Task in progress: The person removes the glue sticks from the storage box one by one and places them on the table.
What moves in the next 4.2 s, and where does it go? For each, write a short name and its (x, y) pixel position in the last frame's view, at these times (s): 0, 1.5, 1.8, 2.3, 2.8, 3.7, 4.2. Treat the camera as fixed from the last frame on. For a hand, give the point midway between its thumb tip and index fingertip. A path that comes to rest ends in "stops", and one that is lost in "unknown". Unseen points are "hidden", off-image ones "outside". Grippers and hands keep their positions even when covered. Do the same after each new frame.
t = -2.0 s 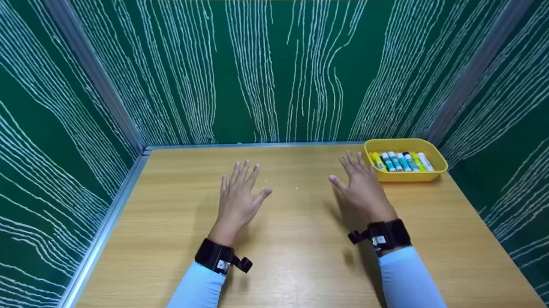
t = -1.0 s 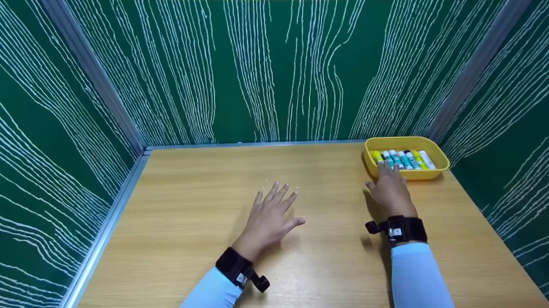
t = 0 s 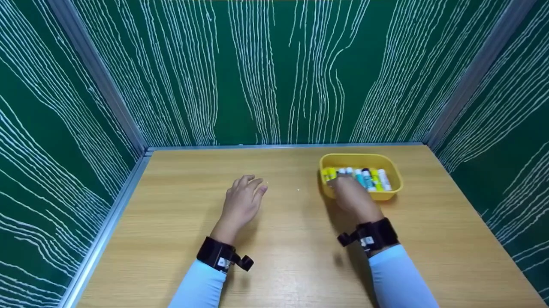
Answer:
yellow plastic storage box: (361, 176) (290, 197) stops
teal and white glue stick: (360, 179) (298, 202) stops
left hand: (276, 180) (263, 184) stops
right hand: (340, 189) (266, 218) (265, 216) (300, 189) (302, 196) (304, 195) (306, 193)

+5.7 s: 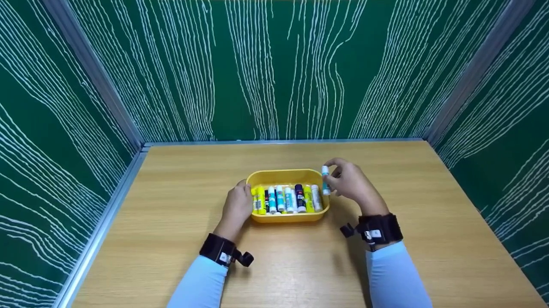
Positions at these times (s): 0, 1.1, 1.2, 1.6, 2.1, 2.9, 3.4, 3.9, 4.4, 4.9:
teal and white glue stick: (325, 181) (332, 193) (332, 195) (331, 197) hidden hidden hidden hidden hidden hidden
right hand: (335, 171) (340, 185) (340, 186) (336, 190) (334, 191) (339, 178) (312, 175) (297, 187) (297, 194) (297, 194)

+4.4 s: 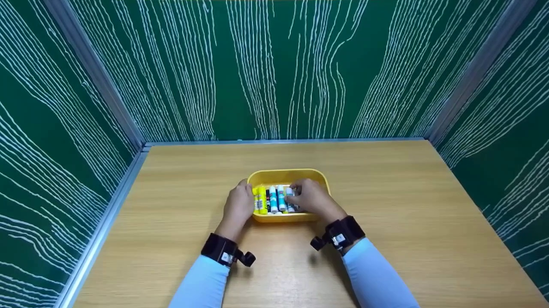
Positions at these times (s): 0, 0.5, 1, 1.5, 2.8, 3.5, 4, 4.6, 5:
teal and white glue stick: (290, 199) (291, 199) (291, 199) (296, 192) (327, 182) (336, 189) (334, 195) stops
right hand: (298, 194) (298, 193) (301, 192) (305, 184) (335, 172) (344, 179) (342, 187) stops

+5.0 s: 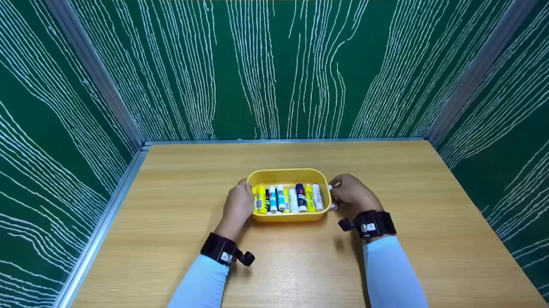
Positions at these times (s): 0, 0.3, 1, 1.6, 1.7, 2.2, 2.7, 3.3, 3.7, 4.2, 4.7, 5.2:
teal and white glue stick: (280, 198) (280, 198) (280, 198) (280, 198) (280, 198) (280, 197) (281, 199) (281, 199) (280, 199) (283, 196) (294, 188) (307, 177)
right hand: (340, 189) (342, 183) (314, 174) (292, 181) (290, 182) (288, 187) (288, 193) (289, 196) (287, 196) (290, 190) (301, 180) (317, 170)

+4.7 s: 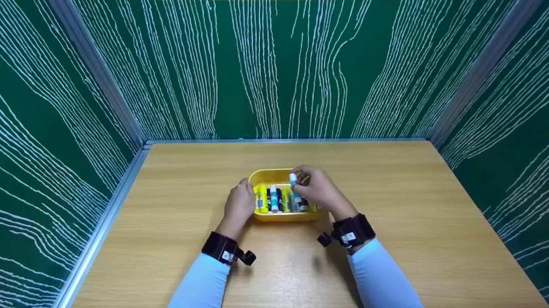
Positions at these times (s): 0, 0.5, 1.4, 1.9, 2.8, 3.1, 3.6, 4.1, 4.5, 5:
teal and white glue stick: (295, 187) (309, 177) (336, 175) (343, 187) (340, 196) stops
right hand: (302, 179) (319, 169) (345, 166) (350, 179) (347, 190) (347, 189) (349, 184) (339, 169) (308, 176) (283, 182)

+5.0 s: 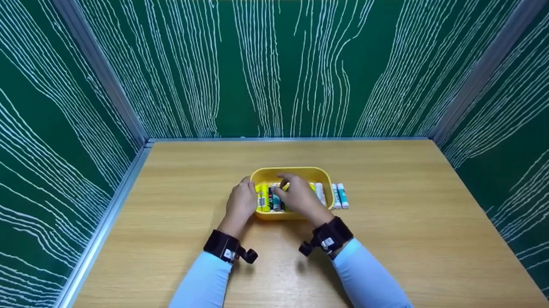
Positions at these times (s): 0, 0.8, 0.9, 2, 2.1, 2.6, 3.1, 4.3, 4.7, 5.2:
teal and white glue stick: (276, 198) (276, 194) (276, 194) (276, 194) (277, 193) (290, 182) (312, 173) (351, 187) (349, 193) (348, 195)
right hand: (285, 180) (283, 189) (284, 190) (284, 193) (285, 191) (298, 178) (321, 169) (358, 181) (357, 188) (355, 187)

